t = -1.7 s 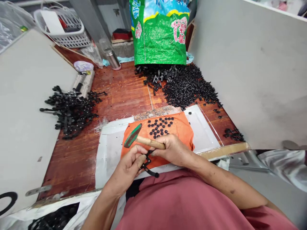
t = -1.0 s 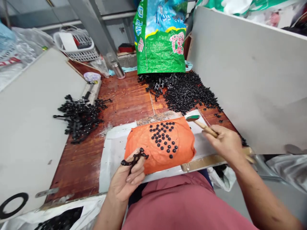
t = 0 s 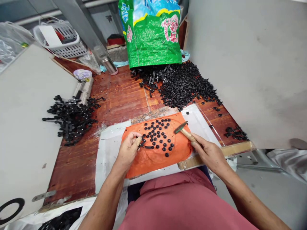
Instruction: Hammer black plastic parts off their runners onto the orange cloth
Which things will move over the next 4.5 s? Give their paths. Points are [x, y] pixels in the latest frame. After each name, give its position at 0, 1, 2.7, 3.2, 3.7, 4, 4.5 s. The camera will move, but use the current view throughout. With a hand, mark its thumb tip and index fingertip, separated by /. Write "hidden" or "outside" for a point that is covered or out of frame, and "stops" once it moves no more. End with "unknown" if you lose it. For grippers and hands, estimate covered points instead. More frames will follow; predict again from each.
green-headed hammer with wooden handle: [190, 137] [189, 137] [148, 143] [155, 144] [190, 132] [195, 134] [194, 134]
black plastic branched linkage piece: [142, 143] [145, 144] [146, 155] [155, 163] [143, 147] [146, 148] [147, 148]
left hand: [143, 136]/[141, 138] [145, 139]/[143, 139] [141, 150]/[141, 145] [150, 162]/[153, 157] [141, 143]/[139, 153] [145, 143]/[141, 154] [146, 143]/[142, 154]
right hand: [193, 142]/[188, 132] [193, 142]/[188, 132] [152, 153]/[157, 155] [156, 157]/[157, 156] [192, 138]/[191, 143] [195, 139]/[192, 140] [196, 139]/[191, 134]

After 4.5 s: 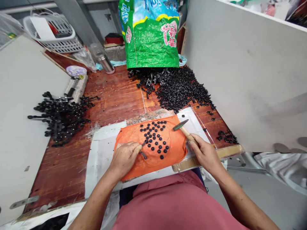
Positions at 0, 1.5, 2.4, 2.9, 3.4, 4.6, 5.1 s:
green-headed hammer with wooden handle: [189, 137] [167, 141] [177, 142] [176, 143] [175, 144] [173, 142] [181, 145]
black plastic branched linkage piece: [141, 150] [142, 150] [142, 155] [143, 156] [144, 156] [145, 156] [148, 160]
left hand: [141, 145]/[137, 156] [141, 146]/[136, 157] [143, 149]/[143, 157] [144, 149]/[141, 159] [145, 150]/[141, 158] [144, 150]/[142, 159] [149, 152]/[145, 163]
right hand: [190, 142]/[186, 136] [172, 147]/[165, 137] [181, 149]/[176, 138] [180, 149]/[175, 138] [180, 150]/[175, 139] [179, 150]/[173, 136] [185, 151]/[180, 138]

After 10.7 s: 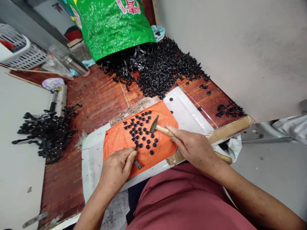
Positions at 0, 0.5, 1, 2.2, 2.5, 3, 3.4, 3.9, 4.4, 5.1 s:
green-headed hammer with wooden handle: [166, 131] [166, 131] [167, 131] [167, 131] [166, 134] [150, 147] [151, 144] [148, 147] [178, 135] [175, 136]
black plastic branched linkage piece: [136, 157] [133, 159] [133, 159] [133, 159] [132, 161] [133, 161] [134, 162] [134, 161] [117, 154] [125, 147]
left hand: [135, 152]/[132, 163] [134, 151]/[137, 158] [134, 150]/[137, 157] [137, 151]/[131, 163] [137, 151]/[130, 164] [137, 151]/[131, 164] [136, 150]/[133, 164] [133, 150]/[133, 160] [121, 155]/[129, 150] [127, 146]/[129, 154]
right hand: [174, 138]/[167, 126] [173, 138]/[167, 126] [174, 138]/[167, 126] [174, 138]/[167, 126] [174, 141]/[166, 129] [166, 149]/[149, 140] [166, 150]/[151, 139] [162, 152]/[147, 139] [182, 142]/[174, 128] [181, 142]/[172, 130]

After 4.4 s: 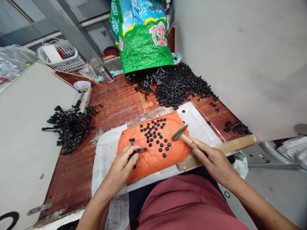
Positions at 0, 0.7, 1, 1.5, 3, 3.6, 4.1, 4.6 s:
green-headed hammer with wooden handle: [190, 142] [187, 143] [186, 143] [183, 142] [161, 145] [169, 138] [153, 153] [166, 148]
black plastic branched linkage piece: [135, 151] [140, 147] [141, 146] [142, 147] [142, 147] [135, 150] [145, 162] [145, 154]
left hand: [138, 152]/[144, 150] [143, 146]/[143, 154] [144, 147]/[145, 153] [144, 148]/[144, 150] [145, 148]/[145, 150] [137, 143]/[141, 145] [140, 152]/[143, 147] [124, 160]/[124, 151]
right hand: [194, 149]/[187, 136] [193, 149]/[185, 137] [193, 150]/[185, 137] [191, 149]/[182, 136] [174, 151]/[162, 139] [170, 149]/[166, 146] [151, 164]/[150, 164] [159, 163]/[160, 161]

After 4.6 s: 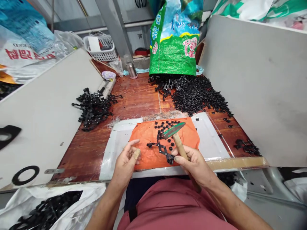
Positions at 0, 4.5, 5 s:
green-headed hammer with wooden handle: [180, 147] [211, 140] [182, 127]
black plastic branched linkage piece: [161, 147] [158, 131] [170, 144]
left hand: [141, 147]/[139, 141] [157, 125]/[154, 115] [171, 145]/[171, 139]
right hand: [173, 158]/[173, 157] [205, 141]/[202, 143] [174, 136]/[177, 135]

